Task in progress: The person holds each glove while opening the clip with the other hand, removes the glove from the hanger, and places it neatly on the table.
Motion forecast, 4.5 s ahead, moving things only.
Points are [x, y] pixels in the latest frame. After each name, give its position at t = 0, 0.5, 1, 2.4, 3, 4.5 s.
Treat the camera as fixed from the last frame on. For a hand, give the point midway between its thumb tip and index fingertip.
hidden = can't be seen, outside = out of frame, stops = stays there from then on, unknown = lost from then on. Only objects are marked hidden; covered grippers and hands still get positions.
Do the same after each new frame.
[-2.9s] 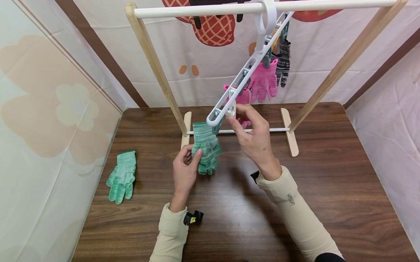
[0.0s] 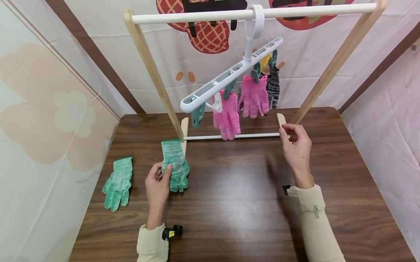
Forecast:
green knit glove: [175, 165] [168, 167] [164, 171] [162, 177] [163, 176] [158, 171]
left hand: [162, 163] [153, 165] [150, 166] [143, 171] [145, 168] [147, 170]
right hand: [273, 127] [283, 127] stops

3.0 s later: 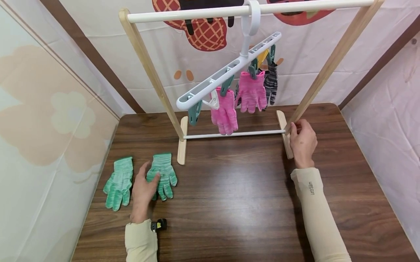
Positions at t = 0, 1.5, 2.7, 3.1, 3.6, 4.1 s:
green knit glove: [163, 175] [156, 167] stops
left hand: [145, 168] [147, 169] [191, 136] [199, 126] [204, 121] [212, 117]

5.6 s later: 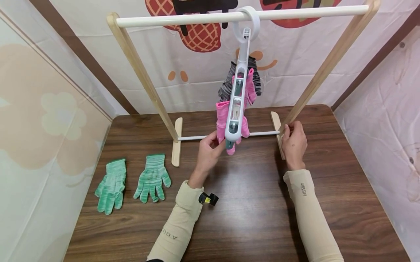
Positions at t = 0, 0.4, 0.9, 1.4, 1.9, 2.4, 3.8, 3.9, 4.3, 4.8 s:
pink knit glove: [225, 124] [228, 124] [228, 126] [229, 125] [230, 126] [230, 126] [229, 129] [229, 129] [229, 130] [226, 139]
left hand: [220, 135] [219, 134] [219, 134] [218, 134] [218, 137] [218, 137] [220, 139] [219, 140] [219, 140] [218, 146]
right hand: [279, 125] [280, 125] [275, 125] [261, 123] [247, 123] [236, 115] [226, 96] [226, 96] [227, 94] [229, 94]

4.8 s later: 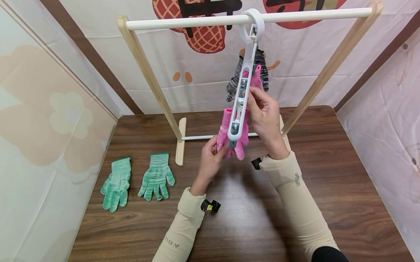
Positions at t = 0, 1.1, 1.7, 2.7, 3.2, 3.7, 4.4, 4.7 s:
pink knit glove: [230, 135] [211, 155] [210, 157] [207, 161] [206, 163] [206, 165] [206, 168] [206, 170]
white clip hanger: [247, 68] [247, 69] [246, 69] [237, 62] stops
left hand: [221, 143] [203, 156] [201, 157] [199, 159] [198, 164] [196, 165] [192, 170] [189, 170]
right hand: [233, 92] [231, 94] [231, 95] [244, 106] [259, 108] [273, 112] [281, 115] [283, 116]

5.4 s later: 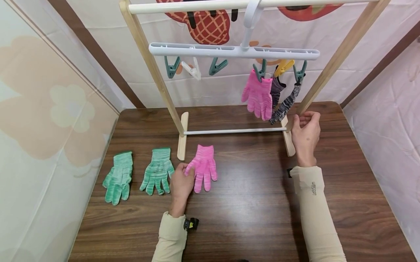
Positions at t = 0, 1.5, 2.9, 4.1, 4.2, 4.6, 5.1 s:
pink knit glove: [259, 95] [259, 95] [259, 95] [256, 97] [257, 97] [258, 102] [258, 105]
left hand: [184, 166] [185, 168] [185, 168] [187, 163] [191, 159] [209, 140] [217, 112]
right hand: [292, 114] [293, 113] [284, 102] [251, 97] [251, 99] [252, 103] [252, 107]

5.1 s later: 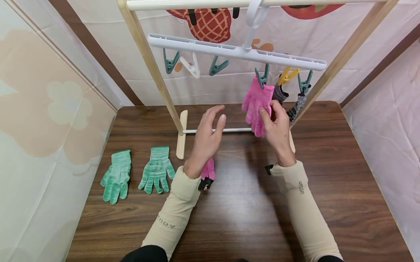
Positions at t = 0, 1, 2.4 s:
left hand: [216, 111] [237, 82] [254, 77]

